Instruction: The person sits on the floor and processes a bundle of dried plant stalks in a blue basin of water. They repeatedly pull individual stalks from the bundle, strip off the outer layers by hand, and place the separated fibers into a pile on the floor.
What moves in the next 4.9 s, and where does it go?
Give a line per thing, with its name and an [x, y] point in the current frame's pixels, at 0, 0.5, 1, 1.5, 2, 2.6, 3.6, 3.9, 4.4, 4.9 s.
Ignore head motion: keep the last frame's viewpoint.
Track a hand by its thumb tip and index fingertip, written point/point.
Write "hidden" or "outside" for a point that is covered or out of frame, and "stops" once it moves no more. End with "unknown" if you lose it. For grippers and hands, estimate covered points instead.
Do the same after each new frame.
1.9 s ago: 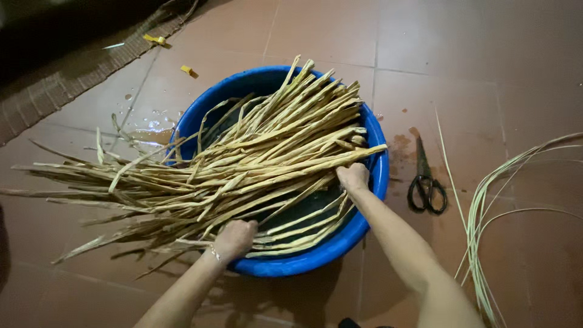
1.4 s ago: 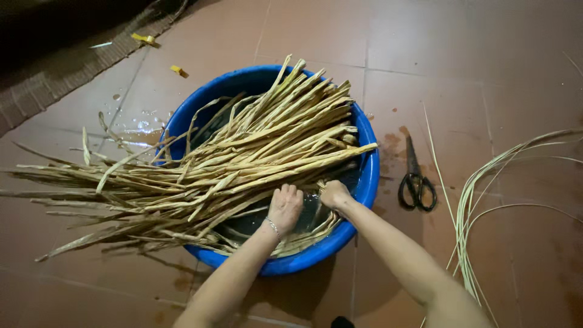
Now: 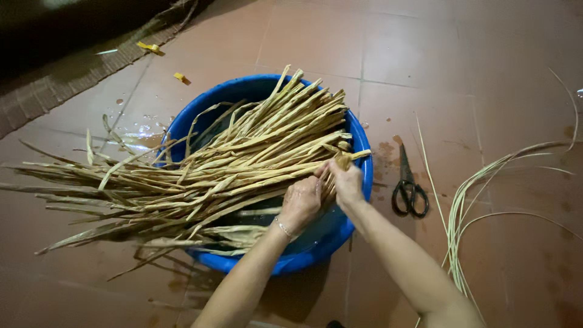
bunch of dried stalks: [273, 230] [310, 193] [336, 186] [334, 186] [339, 194] [285, 243] [286, 203] [306, 203] [297, 209] [311, 213]
left hand: [319, 183]/[320, 178] [290, 218]/[289, 223] [248, 234]/[247, 233] [352, 197]/[348, 173] [270, 215]/[281, 203] [264, 250]/[257, 228] [334, 175]/[329, 166] [320, 196]/[324, 183] [314, 207]/[312, 193] [313, 221]/[314, 206]
right hand: [332, 162]/[329, 163] [390, 140]/[388, 140] [440, 135]/[434, 138] [396, 123]/[385, 130] [480, 129]/[464, 135] [312, 196]/[316, 194] [327, 128]/[326, 131] [349, 124]/[345, 123] [329, 173]/[321, 138] [341, 190]/[350, 193]

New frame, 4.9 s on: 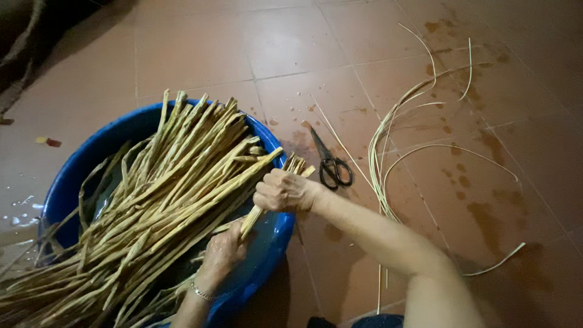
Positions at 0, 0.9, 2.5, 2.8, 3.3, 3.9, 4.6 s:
bunch of dried stalks: [241, 230] [284, 174] [333, 96] [280, 178] [289, 182] [299, 176] [345, 86]
bundle of thin pale strips: [376, 155] [376, 155] [376, 155] [376, 155] [378, 159] [473, 176] [459, 205]
left hand: [250, 235]/[246, 220] [207, 239]/[211, 249] [236, 237]/[238, 217] [283, 178]/[289, 182] [296, 180]/[294, 180] [307, 177]/[302, 175] [306, 182]/[302, 167]
right hand: [261, 197]/[269, 197] [399, 94]/[405, 102] [343, 127]/[338, 116] [284, 218]/[286, 187] [375, 198]/[390, 195] [435, 197]/[448, 198] [363, 121]/[360, 107]

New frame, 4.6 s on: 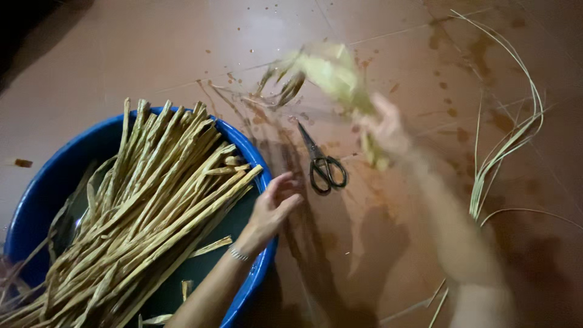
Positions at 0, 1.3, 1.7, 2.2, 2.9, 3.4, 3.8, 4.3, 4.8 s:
bunch of dried stalks: [332, 82] [362, 172] stops
bunch of dried stalks: hidden [221, 243] [208, 249] [217, 251] [226, 236] [273, 207] [264, 229] [249, 256] [204, 289]
left hand: [296, 197]/[291, 177] [208, 262]/[204, 255] [195, 261]/[194, 253] [216, 259]/[219, 261] [241, 190]/[247, 198] [261, 224]/[260, 226] [236, 268]/[235, 273] outside outside/[127, 314]
right hand: [359, 121]/[354, 103] [245, 242]/[238, 233] [238, 231]/[239, 212] [232, 190]/[228, 194] [240, 167]/[234, 177] [309, 112]/[303, 119] [317, 111]/[315, 113] [332, 106]/[331, 105] [244, 206]/[245, 202]

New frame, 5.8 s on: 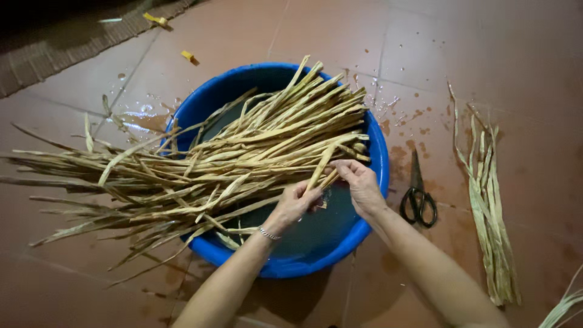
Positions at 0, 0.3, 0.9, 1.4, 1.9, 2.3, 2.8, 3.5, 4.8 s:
bunch of dried stalks: [305, 193] [313, 195] [327, 199] [307, 203] [255, 231] [276, 235] [290, 240] [306, 219] [288, 249]
left hand: [320, 189]/[322, 192] [331, 176]/[330, 186] [323, 208]/[324, 218] [248, 233]/[247, 232] [305, 217]/[297, 215] [292, 193]/[292, 199] [309, 196]/[309, 189] [324, 180]/[323, 183] [299, 178]/[303, 167]
right hand: [339, 163]/[332, 163] [339, 157]/[330, 159] [405, 127]/[397, 131] [441, 125]/[435, 125] [320, 209]/[322, 206] [340, 178]/[338, 178] [329, 194]/[327, 196] [331, 177]/[326, 175] [328, 184]/[327, 183]

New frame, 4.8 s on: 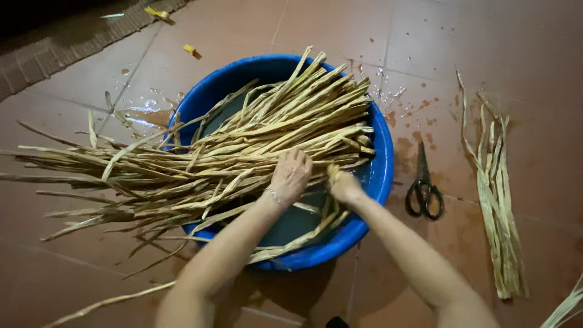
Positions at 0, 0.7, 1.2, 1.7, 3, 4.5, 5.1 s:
bunch of dried stalks: [291, 244] [299, 231] [309, 224] [319, 226] [305, 213] [301, 212] [317, 179]
left hand: [302, 173]/[306, 162] [321, 170]/[321, 175] [333, 172]/[329, 178] [309, 216]/[303, 219] [278, 221]/[293, 205] [293, 228]/[297, 212] [313, 186]/[312, 178]
right hand: [331, 179]/[331, 178] [331, 163]/[332, 163] [335, 156]/[333, 161] [370, 138]/[369, 140] [326, 182]/[332, 181] [327, 206]/[327, 198] [375, 125]/[375, 127]

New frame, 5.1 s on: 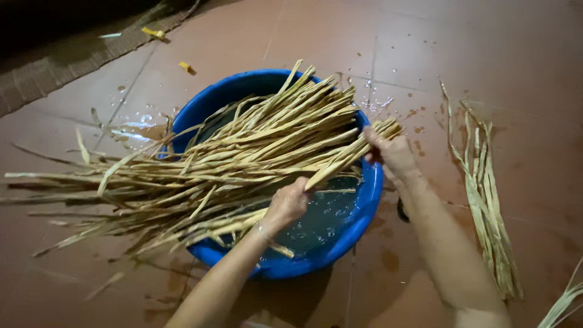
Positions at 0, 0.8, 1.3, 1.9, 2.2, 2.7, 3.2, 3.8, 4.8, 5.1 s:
bunch of dried stalks: [310, 185] [352, 167] [524, 152] [498, 201] [493, 238] [493, 238] [493, 238] [493, 238] hidden hidden
few dried stalks: hidden hidden hidden hidden [313, 181] [310, 190] [302, 187] [304, 187] [307, 218] [310, 215]
left hand: [307, 193]/[306, 186] [283, 191]/[280, 192] [268, 183]/[262, 186] [302, 191]/[303, 177] [296, 191]/[302, 185] [304, 198]/[300, 203] [303, 188]/[303, 191] [323, 194]/[323, 198] [242, 229]/[243, 213] [197, 179]/[197, 169]
right hand: [362, 132]/[363, 135] [403, 159]/[405, 157] [535, 196]/[533, 198] [480, 212]/[500, 201] [373, 170]/[375, 168] [318, 178]/[311, 178] [314, 194]/[306, 196] [328, 180]/[317, 181] [349, 163]/[346, 169] [366, 168]/[373, 165]

